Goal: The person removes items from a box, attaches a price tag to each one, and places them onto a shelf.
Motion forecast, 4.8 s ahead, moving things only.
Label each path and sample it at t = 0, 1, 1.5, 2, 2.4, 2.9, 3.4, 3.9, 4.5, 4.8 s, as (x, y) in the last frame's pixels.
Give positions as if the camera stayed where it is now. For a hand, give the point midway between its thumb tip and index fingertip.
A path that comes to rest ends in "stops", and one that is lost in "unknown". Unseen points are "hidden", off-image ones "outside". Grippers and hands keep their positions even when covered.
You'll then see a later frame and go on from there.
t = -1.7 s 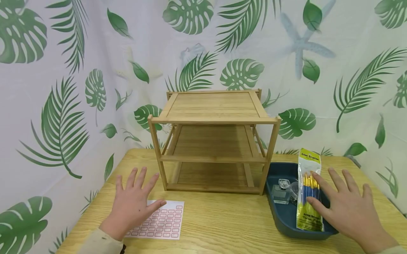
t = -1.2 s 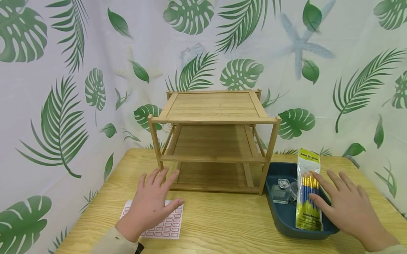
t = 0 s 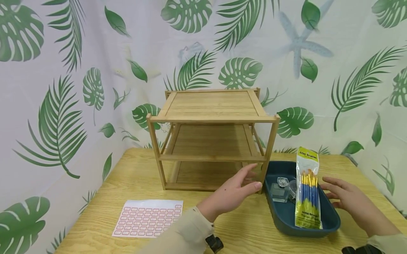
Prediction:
yellow pack of paintbrushes: (308, 189) (308, 189) (310, 189) (314, 188) (314, 179) (313, 184) (292, 193) (247, 200) (222, 216) (225, 216)
left hand: (261, 168) (309, 181) (316, 187) (318, 192) (314, 183) (304, 182) (279, 187) (239, 200) (219, 210) (223, 209)
right hand: (320, 175) (318, 183) stops

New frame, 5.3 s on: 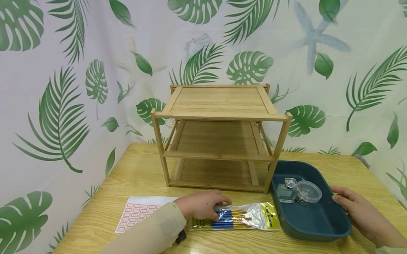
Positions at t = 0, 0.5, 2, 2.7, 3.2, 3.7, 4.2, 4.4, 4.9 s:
sheet of red-bordered price labels: (142, 211) (142, 211) (142, 211) (142, 211) (142, 211) (142, 211) (156, 221) (155, 226) (161, 212)
left hand: (230, 205) (230, 200) (208, 186) (176, 182) (158, 188) (151, 196) (152, 199) (151, 199) (152, 191)
right hand: (326, 185) (326, 185) (312, 177) (232, 190) (196, 197) (189, 199) (190, 202) (190, 204) (190, 195)

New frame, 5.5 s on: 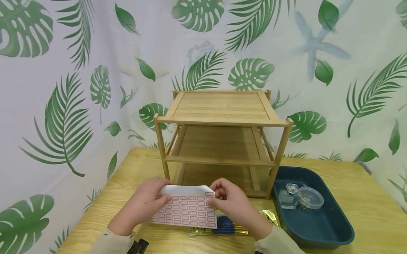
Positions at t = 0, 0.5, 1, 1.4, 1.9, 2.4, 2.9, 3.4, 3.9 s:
sheet of red-bordered price labels: (184, 207) (205, 214) (215, 223) (213, 224) (214, 223) (194, 224) (160, 224) (150, 224) (148, 223)
small red-bordered price sticker: (209, 194) (228, 193) (234, 201) (234, 203) (236, 199) stops
left hand: (182, 186) (226, 182) (234, 190) (234, 193) (231, 190) (220, 192) (190, 195) (179, 198) (179, 200)
right hand: (214, 190) (232, 188) (240, 193) (241, 198) (244, 195) (246, 192) (244, 192) stops

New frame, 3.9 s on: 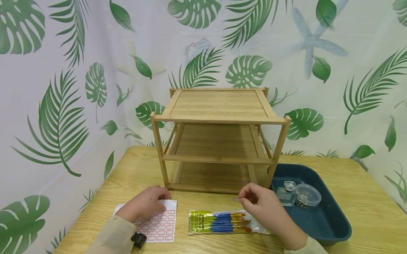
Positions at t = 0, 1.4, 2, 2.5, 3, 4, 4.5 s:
small red-bordered price sticker: (237, 199) (220, 216) (223, 221) stops
left hand: (177, 198) (221, 223) (225, 225) (227, 222) (226, 222) (224, 211) (206, 179)
right hand: (242, 193) (228, 211) (228, 212) (230, 209) (231, 213) (231, 209) (231, 206)

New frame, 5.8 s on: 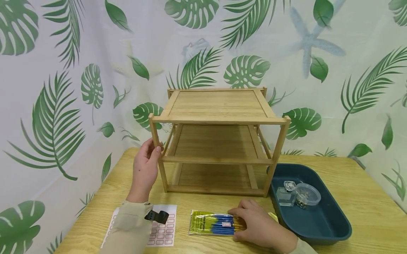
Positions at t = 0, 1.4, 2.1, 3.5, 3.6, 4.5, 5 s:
yellow pack of paintbrushes: (232, 224) (236, 186) (228, 113) (216, 109) (216, 109) stops
small red-bordered price sticker: (226, 224) (230, 186) (220, 107) (209, 107) stops
left hand: (169, 140) (169, 142) (169, 141) (169, 142) (169, 142) (169, 143) (167, 150)
right hand: (233, 218) (236, 184) (230, 117) (219, 108) (220, 107) (247, 124) (268, 144)

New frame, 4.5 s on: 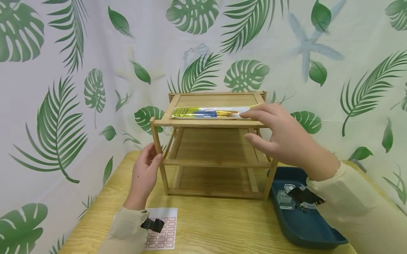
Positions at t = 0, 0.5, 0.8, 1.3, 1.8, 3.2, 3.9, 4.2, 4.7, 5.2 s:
clear glass perfume bottle: (286, 198) (286, 198) (286, 198) (286, 198) (286, 198) (288, 196) (294, 205) (295, 207) (296, 210) (294, 198)
left hand: (170, 146) (168, 152) (185, 159) (223, 172) (254, 181) (292, 186) (295, 194) (295, 196) (296, 199) (292, 188)
right hand: (246, 127) (268, 147) (282, 156) (304, 171) (317, 181) (324, 188) stops

